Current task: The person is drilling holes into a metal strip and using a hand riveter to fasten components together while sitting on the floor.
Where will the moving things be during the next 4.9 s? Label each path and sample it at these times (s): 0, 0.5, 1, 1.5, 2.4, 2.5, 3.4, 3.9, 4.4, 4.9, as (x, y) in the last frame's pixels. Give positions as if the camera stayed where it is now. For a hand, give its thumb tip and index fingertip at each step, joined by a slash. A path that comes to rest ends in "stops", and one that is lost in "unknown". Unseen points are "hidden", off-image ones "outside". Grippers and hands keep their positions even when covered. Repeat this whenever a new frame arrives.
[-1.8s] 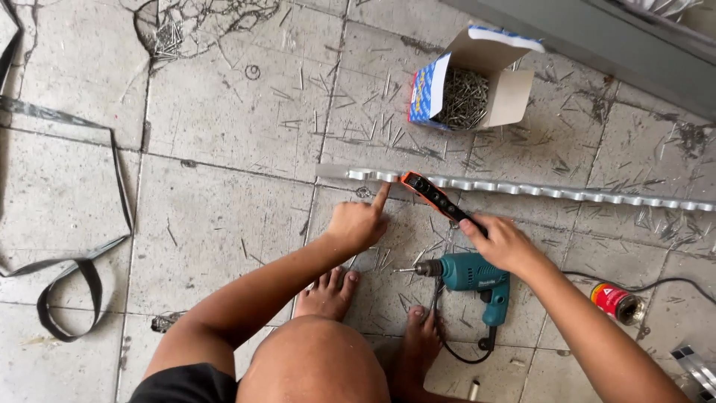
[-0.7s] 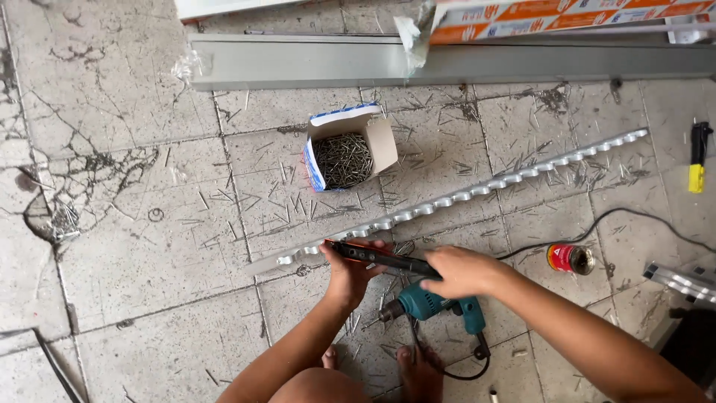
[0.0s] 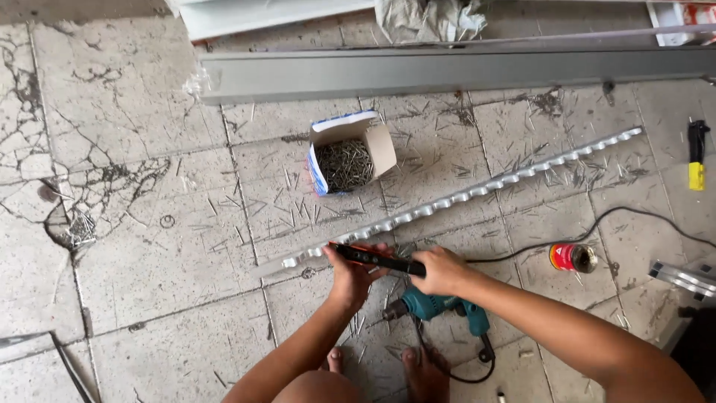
left hand: (321, 247)/(368, 249) (321, 244)/(367, 248) (330, 245)/(371, 250) (335, 246)/(368, 248) (328, 240)/(371, 242) (328, 238)/(369, 241) (323, 238)/(369, 240) (327, 240)/(380, 238) stops
right hand: (414, 281)/(421, 280) (414, 289)/(419, 274) (423, 297)/(431, 280) (432, 293)/(439, 285) (408, 281)/(420, 275) (406, 274)/(420, 272) (410, 271)/(425, 275) (430, 283)/(445, 274) (433, 281)/(440, 275) (416, 273)/(428, 274)

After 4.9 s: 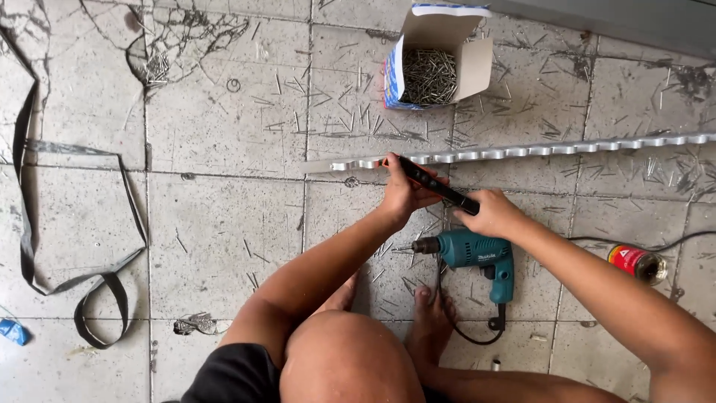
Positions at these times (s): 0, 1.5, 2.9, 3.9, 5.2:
teal electric drill: (474, 252) (474, 252) (485, 226) (445, 182) (436, 179)
long wavy metal strip: (535, 150) (535, 150) (533, 138) (524, 133) (518, 133)
left hand: (383, 155)/(436, 174) (420, 172)/(442, 178) (365, 170)/(364, 161) stops
right hand: (460, 216)/(473, 222) (476, 225)/(479, 217) (503, 240)/(501, 233) (484, 210)/(468, 155) (484, 208)/(461, 151)

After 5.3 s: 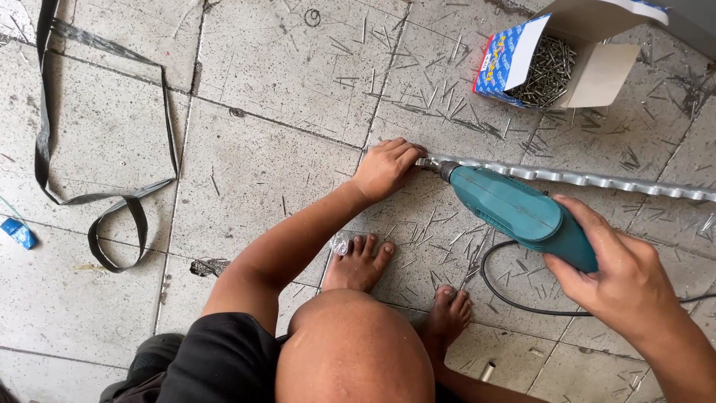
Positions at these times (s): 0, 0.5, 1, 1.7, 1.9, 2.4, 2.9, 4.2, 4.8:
orange and black hand riveter: (669, 321) (669, 321) (669, 321) (669, 321) (669, 321) (669, 321) (669, 321) (671, 240) (367, 202)
teal electric drill: (517, 210) (489, 184) (466, 192) (470, 193) (469, 193) (477, 191) (554, 258) (517, 269) (517, 269)
long wavy metal strip: (610, 182) (625, 188) (626, 192) (628, 191) (628, 189) (635, 189) (612, 188) (559, 168) (559, 168)
left hand: (418, 161)/(422, 152) (417, 163)/(422, 154) (415, 166)/(419, 156) (414, 165)/(417, 157) (414, 164)/(417, 156) (414, 162)/(417, 152) (414, 161)/(427, 137) (463, 273)/(469, 206) (393, 196)/(387, 182)
right hand: (557, 261)/(563, 196) (530, 225)/(524, 162) (507, 217)/(501, 167) (511, 229)/(502, 162) (513, 228)/(502, 164) (516, 225)/(501, 163) (566, 299)/(579, 260) (549, 246)/(542, 214) (526, 80)/(519, 68)

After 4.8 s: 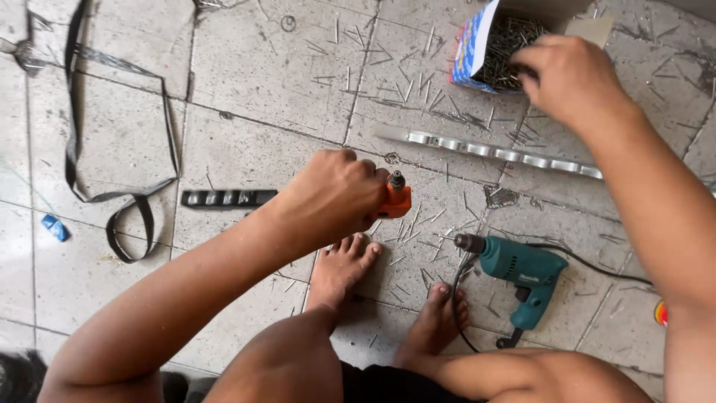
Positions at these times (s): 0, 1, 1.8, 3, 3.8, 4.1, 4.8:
orange and black hand riveter: (308, 199) (372, 211) (481, 226) (490, 204) (477, 197) (498, 212) (502, 213)
small metal rivet: hidden (453, 176) (439, 128) hidden hidden hidden hidden
left hand: (374, 199)/(366, 186) (392, 197)/(392, 202) (464, 201)/(452, 164) (435, 185)/(420, 185) (451, 149)/(498, 183) (440, 151)/(486, 187) (434, 155)/(486, 189)
right hand: (526, 74)/(517, 62) (457, 171)/(458, 165) (450, 256)/(461, 181) (513, 221)/(505, 250) (494, 242)/(506, 251) (509, 267)/(526, 265) (501, 257)/(517, 257)

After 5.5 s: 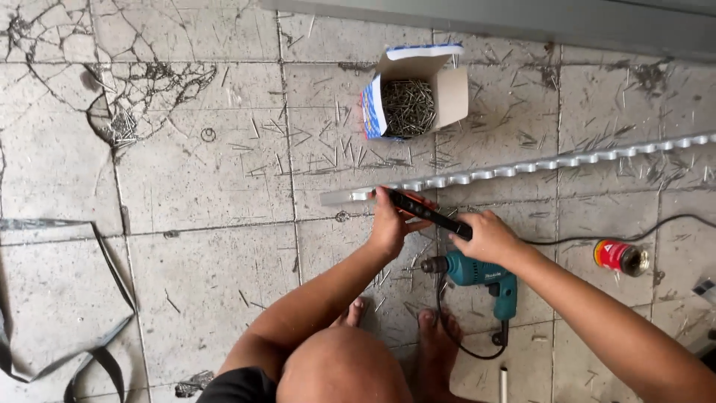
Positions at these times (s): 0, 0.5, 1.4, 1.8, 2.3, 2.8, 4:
orange and black hand riveter: (425, 213) (427, 213) (428, 217) (425, 208) (428, 209) (425, 216) (442, 209)
left hand: (371, 183)/(419, 194) (375, 183)/(420, 193) (372, 183)/(420, 192) (372, 180)/(420, 188) (373, 178)/(421, 188) (371, 186)/(419, 188) (407, 182)/(431, 189)
right hand: (455, 236)/(461, 234) (455, 245)/(466, 242) (471, 256)/(480, 244) (454, 237)/(463, 238) (454, 230)/(467, 237) (457, 248)/(467, 218) (466, 233)/(470, 233)

